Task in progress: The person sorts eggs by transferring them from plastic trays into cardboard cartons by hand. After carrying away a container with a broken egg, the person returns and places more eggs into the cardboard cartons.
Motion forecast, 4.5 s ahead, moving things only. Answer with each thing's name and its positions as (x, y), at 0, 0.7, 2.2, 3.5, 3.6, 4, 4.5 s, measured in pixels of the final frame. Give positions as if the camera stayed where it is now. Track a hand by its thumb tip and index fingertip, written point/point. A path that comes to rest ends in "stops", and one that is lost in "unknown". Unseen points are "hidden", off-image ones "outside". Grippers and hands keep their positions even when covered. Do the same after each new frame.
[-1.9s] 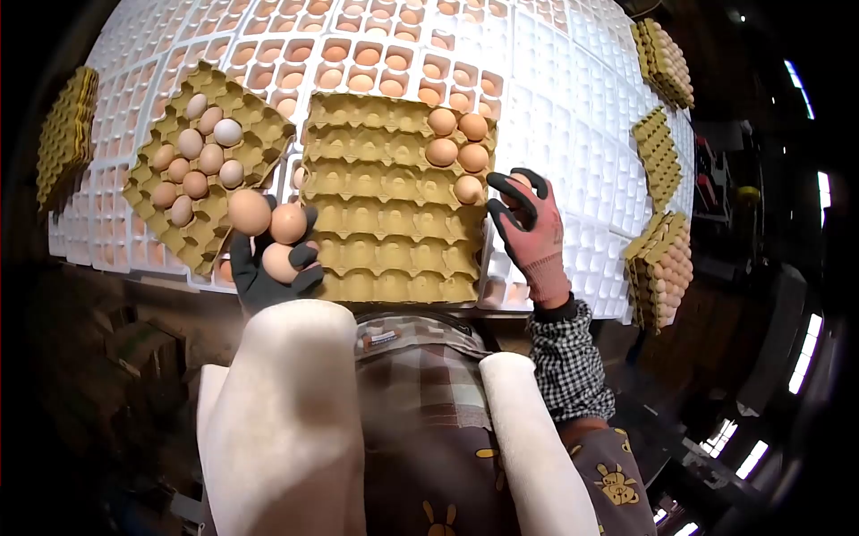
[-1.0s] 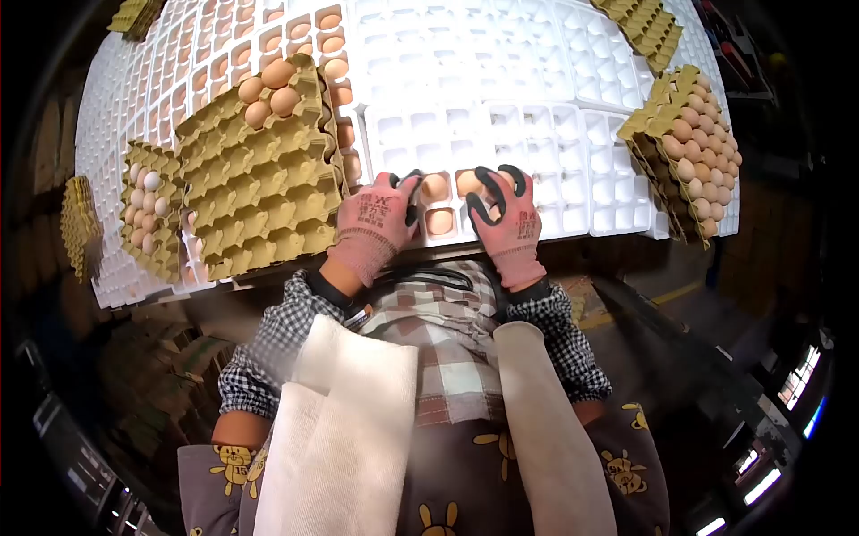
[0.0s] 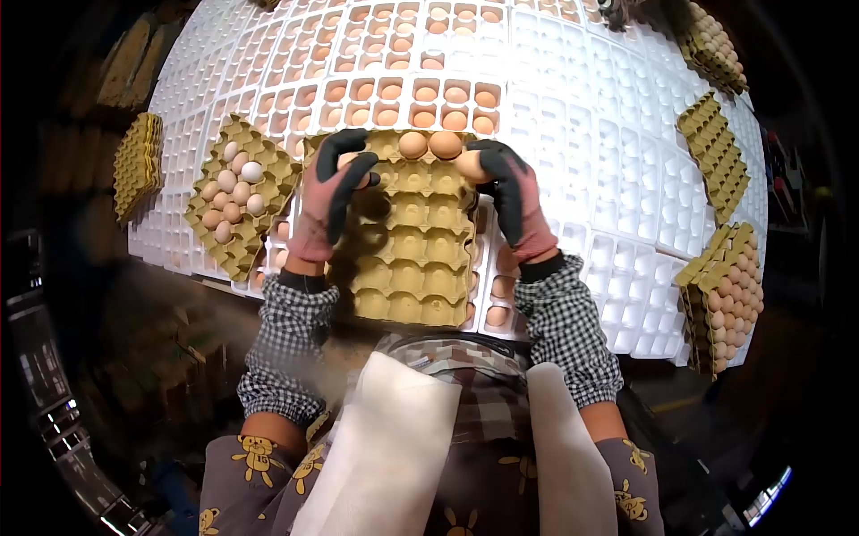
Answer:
pair of brown eggs: (353, 169) (527, 232) hidden hidden hidden hidden hidden
pair of brown eggs: (470, 163) (596, 252) hidden hidden hidden hidden hidden
handful of brown eggs: hidden hidden hidden (512, 206) (531, 183) (548, 166) (534, 161)
handful of brown eggs: hidden hidden hidden (573, 228) (567, 205) (589, 187) (575, 177)
left hand: (380, 163)/(371, 138) (520, 243)/(520, 213) (410, 304)/(421, 275) (508, 210)/(505, 186) (525, 201)/(528, 177) (535, 175)/(543, 142) (526, 243)/(539, 208)
right hand: (480, 157)/(470, 142) (591, 245)/(599, 229) (452, 312)/(450, 282) (579, 221)/(569, 208) (563, 212)/(578, 190) (612, 184)/(596, 165) (601, 186)/(599, 175)

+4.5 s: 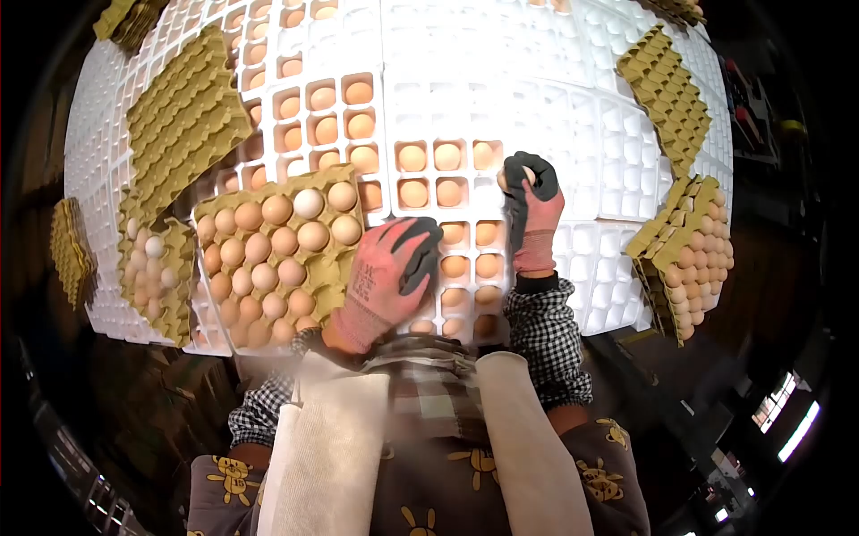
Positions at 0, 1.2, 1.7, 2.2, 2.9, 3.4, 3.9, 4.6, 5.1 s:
yellow cardboard egg tray: (279, 257) (279, 257) (279, 257) (279, 257) (279, 257) (287, 273) (297, 258) stops
handful of brown eggs: hidden hidden (279, 212) (430, 101) hidden hidden hidden hidden hidden
handful of brown and pale eggs: hidden hidden (401, 177) (464, 124) hidden hidden hidden hidden hidden
handful of brown eggs: hidden hidden hidden hidden hidden hidden hidden (212, 318) (207, 284)
handful of brown eggs: hidden hidden hidden hidden hidden hidden hidden (245, 323) (281, 272)
left hand: (421, 274)/(429, 232) (276, 253)/(281, 232) (270, 215)/(280, 197) (429, 109)/(435, 72) (292, 284)/(276, 259) (204, 242)/(199, 209) (212, 332)/(193, 304) (223, 327)/(200, 300) (221, 305)/(205, 276)
right hand: (514, 175)/(512, 159) (315, 200)/(306, 164) (431, 148)/(384, 150) (470, 131)/(474, 99) (413, 156)/(414, 120) (350, 318)/(347, 297) (290, 353)/(271, 328) (243, 331)/(241, 304) (274, 290)/(288, 260)

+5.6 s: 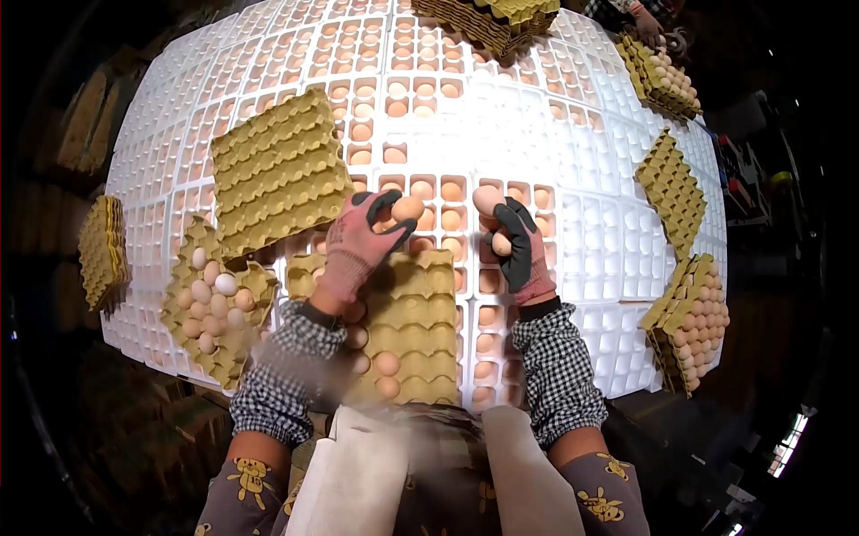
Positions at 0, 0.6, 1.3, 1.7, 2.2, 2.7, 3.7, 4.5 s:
handful of brown eggs: hidden hidden (378, 275) (355, 303) (324, 297) (433, 289) (529, 149) hidden
handful of brown eggs: hidden hidden hidden (296, 311) (307, 334) (314, 332) hidden hidden
left hand: (406, 229)/(393, 197) (409, 138)/(406, 113) (321, 290)/(326, 264) (299, 325)/(291, 292) (308, 364)/(315, 336) (320, 346)/(305, 315) (494, 143)/(502, 121) (351, 381)/(350, 352)
right hand: (487, 230)/(492, 208) (440, 98)/(450, 81) (367, 282)/(362, 268) (360, 295)/(348, 286) (318, 308)/(317, 275) (458, 269)/(425, 265) (530, 150)/(530, 136) (392, 382)/(384, 357)

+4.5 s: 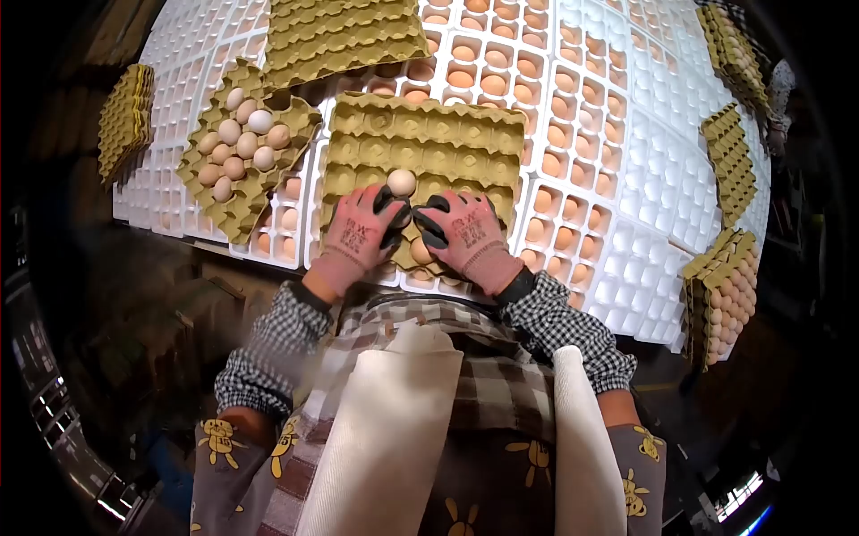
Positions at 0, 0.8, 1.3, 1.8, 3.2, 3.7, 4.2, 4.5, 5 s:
pair of brown eggs: (424, 244) (493, 229) (584, 163) (631, 78) (618, 23) stops
handful of brown eggs: hidden hidden (473, 156) (539, 41) (573, 15) hidden hidden hidden hidden
left hand: (383, 237)/(392, 198) (351, 260)/(366, 237) (468, 152)/(469, 149) (548, 47)/(536, 25) (566, 32)/(567, 30) (555, 36)/(566, 32) stops
right hand: (432, 245)/(428, 214) (502, 200)/(463, 212) (593, 152)/(565, 148) (625, 87)/(623, 72) (608, 25)/(623, 18) (613, 26)/(624, 19) stops

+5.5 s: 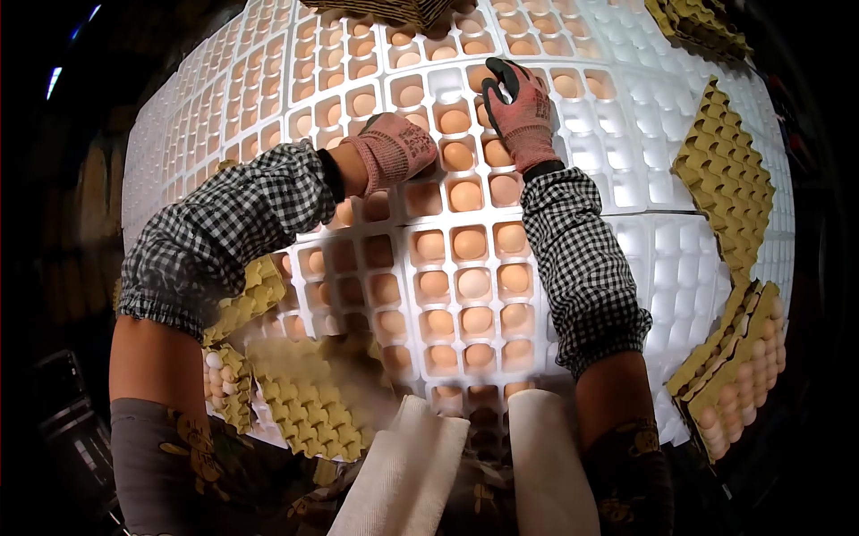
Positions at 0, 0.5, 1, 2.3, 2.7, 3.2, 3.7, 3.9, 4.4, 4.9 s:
white plastic egg tray: (456, 138) (456, 138) (456, 138) (483, 122) (444, 135) (414, 83) (325, 485) (317, 508) outside outside
cracked brown egg: hidden hidden (419, 155) (228, 414) (228, 414) (228, 414) (228, 414) (228, 414) hidden hidden
left hand: (410, 162)/(411, 156) (398, 172)/(407, 148) (383, 186)/(377, 147) (230, 436)/(224, 432) (242, 399)/(225, 385) (381, 193)/(325, 148) (270, 452)/(276, 430) (288, 490)/(286, 472) outside outside
right hand: (484, 87)/(494, 64) (485, 87)/(495, 63) (413, 166)/(408, 128) (481, 96)/(484, 79) (451, 106)/(465, 82) (448, 37)/(480, 12) (332, 502)/(280, 464) (323, 515)/(289, 488) outside outside

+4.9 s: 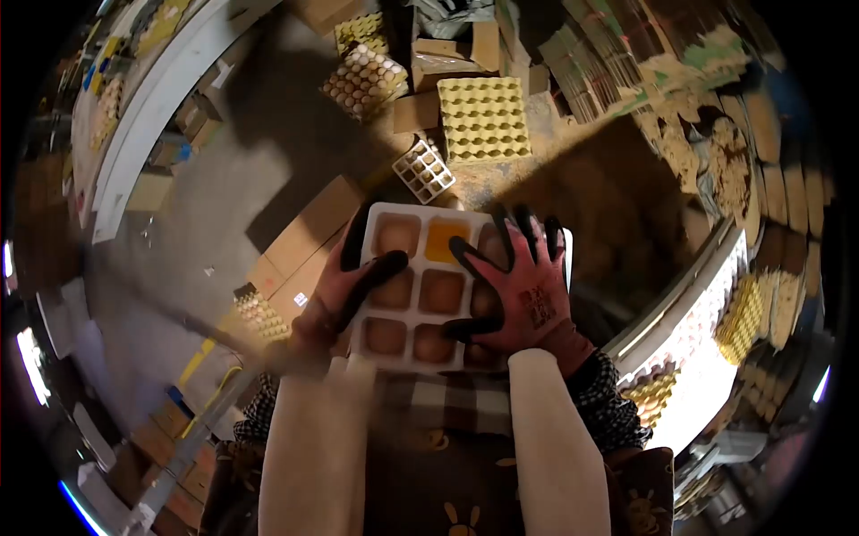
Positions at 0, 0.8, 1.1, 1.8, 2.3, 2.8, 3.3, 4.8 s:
white plastic egg tray: (463, 292) (356, 68) (265, 43) (267, 13) outside outside outside outside
left hand: (402, 258)/(391, 210) (292, 62)/(286, 40) (222, 47)/(242, 26) (190, 42)/(222, 18) outside outside (315, 3)/outside (333, 9)/outside
right hand: (458, 331)/(471, 241) (350, 100)/(351, 48) (257, 68)/(259, 40) (251, 19)/(251, 12) outside outside outside outside

